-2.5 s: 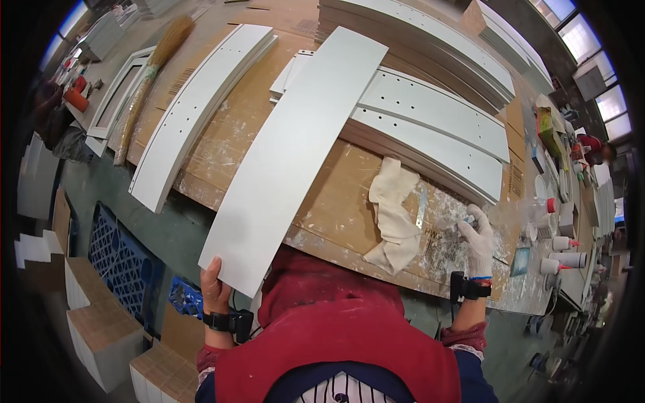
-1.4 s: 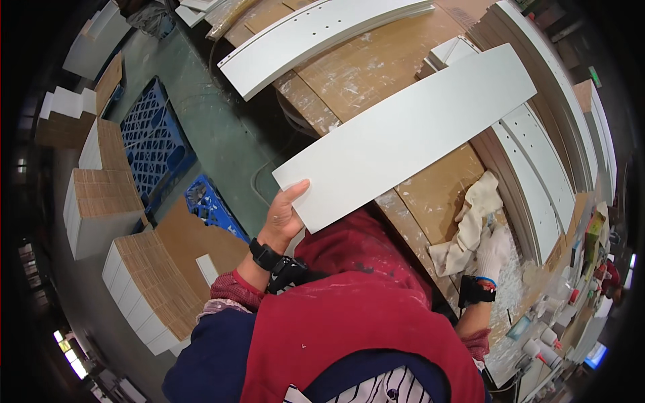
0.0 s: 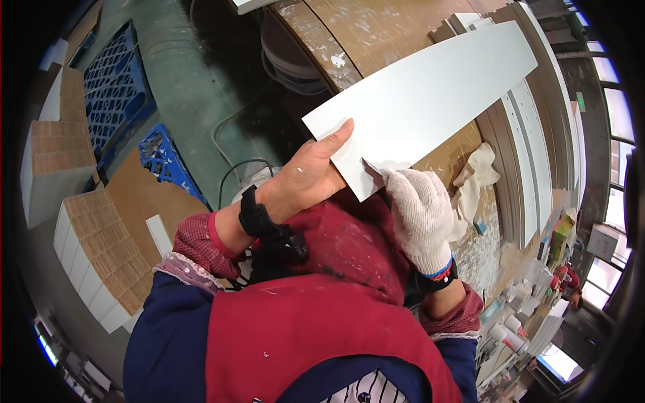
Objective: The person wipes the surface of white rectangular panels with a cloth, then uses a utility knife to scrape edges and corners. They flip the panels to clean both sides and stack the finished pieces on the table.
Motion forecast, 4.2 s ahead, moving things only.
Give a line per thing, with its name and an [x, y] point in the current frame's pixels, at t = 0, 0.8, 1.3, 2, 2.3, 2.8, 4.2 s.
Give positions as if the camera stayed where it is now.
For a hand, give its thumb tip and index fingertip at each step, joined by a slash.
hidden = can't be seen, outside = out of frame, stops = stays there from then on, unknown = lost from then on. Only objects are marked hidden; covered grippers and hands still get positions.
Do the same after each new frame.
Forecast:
metal utility knife blade: [373, 169] [401, 173] [356, 209] [350, 220] [441, 119] [399, 149] hidden
left hand: [347, 118]/[373, 119] [350, 126]/[367, 118] [348, 128]/[363, 119] [350, 132]/[364, 122] [346, 129]/[367, 123] [332, 111]/[372, 117] [333, 114]/[370, 119]
right hand: [394, 197]/[387, 175] [419, 191]/[416, 176] [385, 220]/[374, 201] [377, 236]/[366, 220] [453, 136]/[451, 124] [417, 168]/[413, 154] [391, 215]/[373, 204]

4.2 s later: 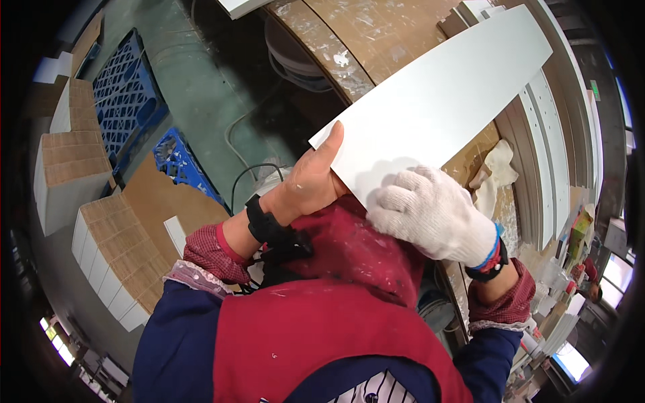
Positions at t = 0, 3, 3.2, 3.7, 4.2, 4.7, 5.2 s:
plain white rectangular panel: [438, 101] [402, 84] [400, 83] [401, 86] [401, 83] stops
metal utility knife blade: hidden [550, 89] [533, 79] [541, 98] [543, 99] [548, 107] [542, 102]
left hand: [336, 118]/[378, 120] [240, 135]/[247, 122] [236, 133]/[243, 120] [231, 129]/[240, 118] [230, 123]/[238, 115] [226, 122]/[233, 112] [217, 113]/[226, 105]
right hand: [401, 223]/[382, 212] [551, 103]/[551, 94] [540, 96]/[538, 89] [546, 113]/[546, 103] [547, 114]/[547, 107] [549, 116]/[549, 116] [548, 117]/[546, 107]

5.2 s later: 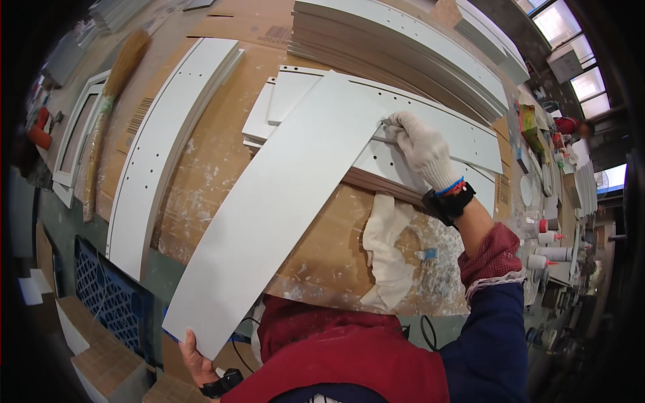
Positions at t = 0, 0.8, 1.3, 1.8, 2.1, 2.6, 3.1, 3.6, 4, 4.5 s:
metal utility knife blade: [387, 122] [383, 126] [377, 122] [400, 112] [380, 116] [393, 113] [381, 111] [373, 122] [377, 121] [400, 117]
right hand: [402, 130]/[394, 120] [395, 132]/[392, 127] [384, 131]/[383, 130] [403, 118]/[406, 118] [387, 125]/[390, 123] [399, 121]/[398, 118] [391, 121]/[391, 114] [384, 130]/[382, 124] [386, 133]/[385, 126] [404, 125]/[406, 124]

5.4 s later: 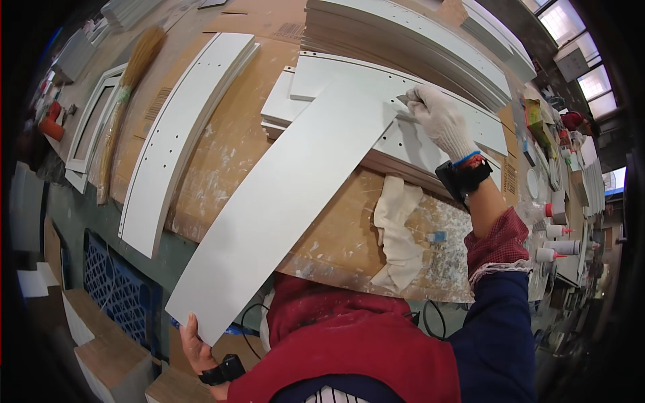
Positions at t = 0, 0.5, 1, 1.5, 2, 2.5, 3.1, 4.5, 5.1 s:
plain white rectangular panel: [283, 189] [285, 193] [287, 196] [292, 185] [298, 184] [294, 194] [298, 200] [283, 192] [279, 196]
metal utility knife blade: [403, 99] [275, 238] [427, 109] [335, 239] [346, 233] stops
cream wiping cloth: [397, 234] [397, 234] [397, 234] [397, 234] [403, 251] [380, 173] [383, 180] [444, 177] [444, 177]
clear plastic bottle with red cap: [533, 211] [533, 211] [533, 211] [533, 211] [533, 211] [533, 211] [533, 211] [523, 191] [476, 120]
left hand: [191, 313]/[191, 300] [198, 314]/[195, 299] [202, 313]/[201, 300] [213, 307]/[215, 294] [219, 301]/[224, 290] [209, 308]/[215, 299] [212, 309]/[216, 298] [208, 310]/[212, 301] [202, 323]/[200, 310]
right hand: [415, 103]/[416, 100] [297, 249]/[282, 239] [435, 115]/[435, 112] [352, 244]/[349, 230] [390, 213]/[391, 203] [379, 119]/[381, 115] [401, 119]/[402, 109] [516, 173]/[530, 170] [436, 113]/[435, 94]

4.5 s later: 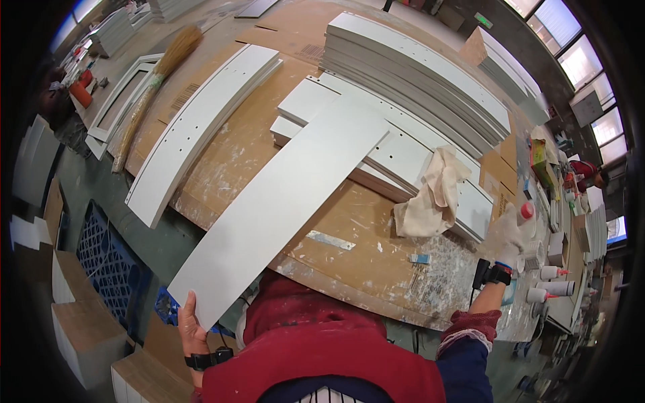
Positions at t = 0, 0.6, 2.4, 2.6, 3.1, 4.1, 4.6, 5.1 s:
plain white rectangular panel: [282, 197] [277, 200] [285, 205] [281, 204] [279, 206] [280, 211] [286, 213] [289, 211]
cream wiping cloth: [433, 196] [433, 196] [433, 196] [433, 196] [433, 196] [345, 161] [371, 147] [386, 132]
clear plastic bottle with red cap: [514, 222] [466, 146] [507, 222] [507, 265] [490, 267] stops
left hand: [190, 291]/[196, 285] [182, 299]/[183, 289] [186, 298]/[191, 290] [185, 294]/[191, 287] [185, 299]/[187, 289] [191, 305]/[191, 293] [194, 305]/[195, 294] [195, 303]/[197, 292]
right hand: [509, 204]/[524, 203] [429, 138]/[430, 120] [541, 202]/[539, 204] [543, 250]/[542, 251] [538, 262]/[554, 265] [348, 165]/[342, 156] [373, 147]/[372, 141] [381, 130]/[385, 130]

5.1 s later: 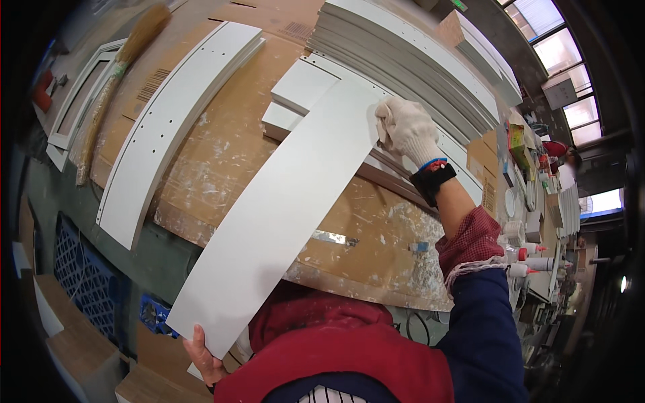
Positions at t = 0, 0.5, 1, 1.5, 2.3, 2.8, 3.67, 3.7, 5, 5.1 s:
plain white rectangular panel: [279, 207] [277, 206] [279, 206] [283, 203] [290, 197] [285, 203] [291, 194] [292, 194] [282, 199] [288, 185]
cream wiping cloth: [386, 121] [380, 135] [377, 135] [426, 114] [235, 213] [359, 94] [206, 213] [200, 239] [188, 275] [228, 200]
left hand: [195, 325]/[192, 310] [196, 323]/[192, 308] [197, 324]/[193, 309] [197, 320]/[195, 305] [203, 320]/[208, 302] [204, 318]/[207, 302] [190, 319]/[202, 295] [186, 320]/[199, 295] [179, 326]/[193, 297] [178, 324]/[195, 296]
right hand: [380, 119]/[383, 119] [377, 141]/[376, 142] [379, 134]/[376, 134] [436, 102]/[438, 97] [271, 268]/[253, 258] [351, 126]/[351, 99] [261, 245]/[239, 227] [248, 278]/[225, 264] [244, 323]/[219, 313] [263, 260]/[245, 245]

